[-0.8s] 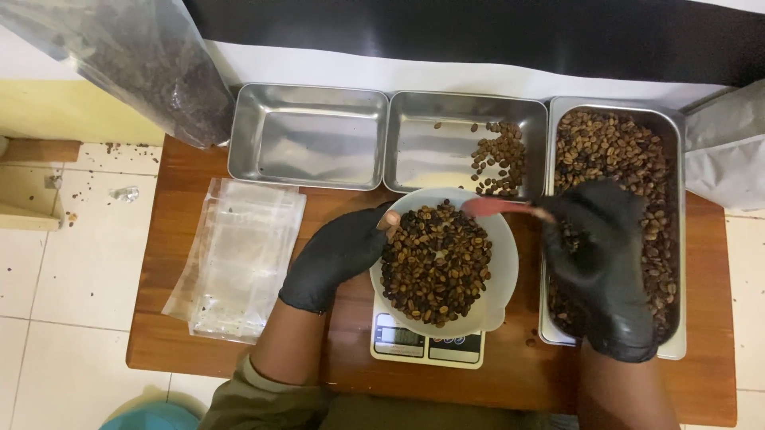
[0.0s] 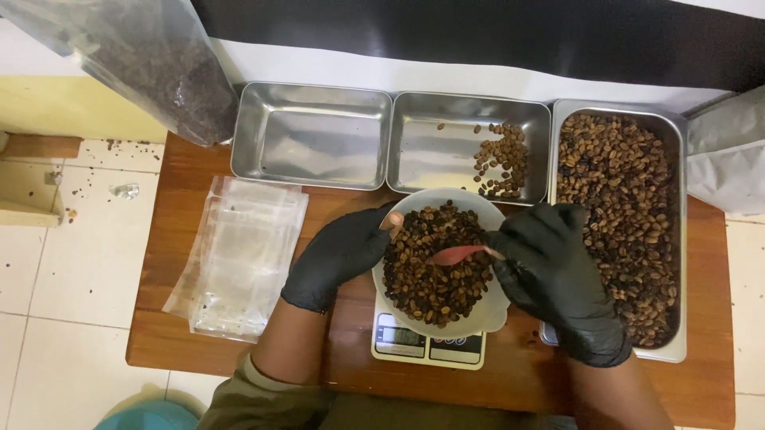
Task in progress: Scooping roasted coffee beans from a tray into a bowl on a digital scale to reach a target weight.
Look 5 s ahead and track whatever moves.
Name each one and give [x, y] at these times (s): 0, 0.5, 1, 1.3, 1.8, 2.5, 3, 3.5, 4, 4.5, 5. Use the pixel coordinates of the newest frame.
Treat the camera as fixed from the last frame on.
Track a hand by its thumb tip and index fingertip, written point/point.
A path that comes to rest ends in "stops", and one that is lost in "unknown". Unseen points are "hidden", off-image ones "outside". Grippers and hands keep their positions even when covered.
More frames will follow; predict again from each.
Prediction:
small red spoon: [460, 253] [445, 254] [428, 258] [429, 260] [433, 272] [448, 258] [444, 261] [447, 256] [436, 271] [439, 269] [448, 259]
right hand: [491, 258]/[498, 250] [480, 261]/[475, 256] [463, 260]/[459, 255] [455, 261]/[453, 255] [446, 271]/[444, 251] [470, 246]/[468, 242] [472, 244]/[470, 239] [480, 245]/[473, 236] [459, 263]/[452, 254] [459, 258]/[457, 247] [473, 247]/[474, 243]

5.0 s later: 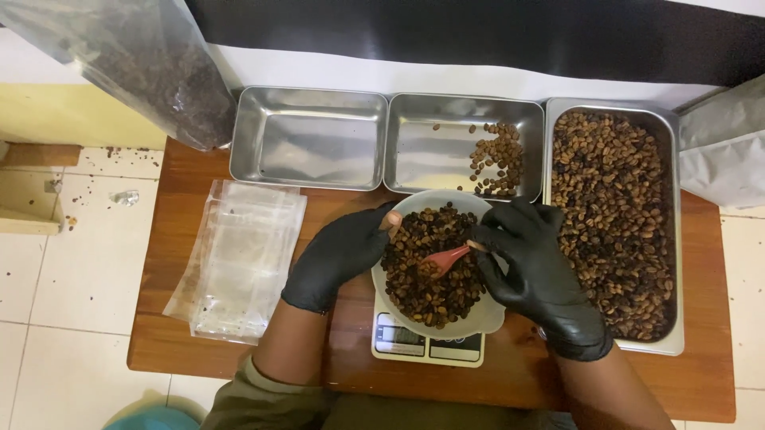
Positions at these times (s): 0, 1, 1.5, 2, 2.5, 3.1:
small red spoon: [446, 258] [510, 209] [492, 202] [459, 224] [448, 238] [453, 232]
left hand: [404, 212]/[401, 193] [398, 214]/[410, 211] [397, 213]/[416, 213] [406, 221]/[402, 199] [402, 220]/[403, 210] [397, 213]/[406, 226]
right hand: [471, 245]/[472, 241] [552, 202]/[545, 208] [539, 210]/[527, 199] [495, 233]/[486, 220] [488, 244]/[475, 234] [485, 244]/[474, 234]

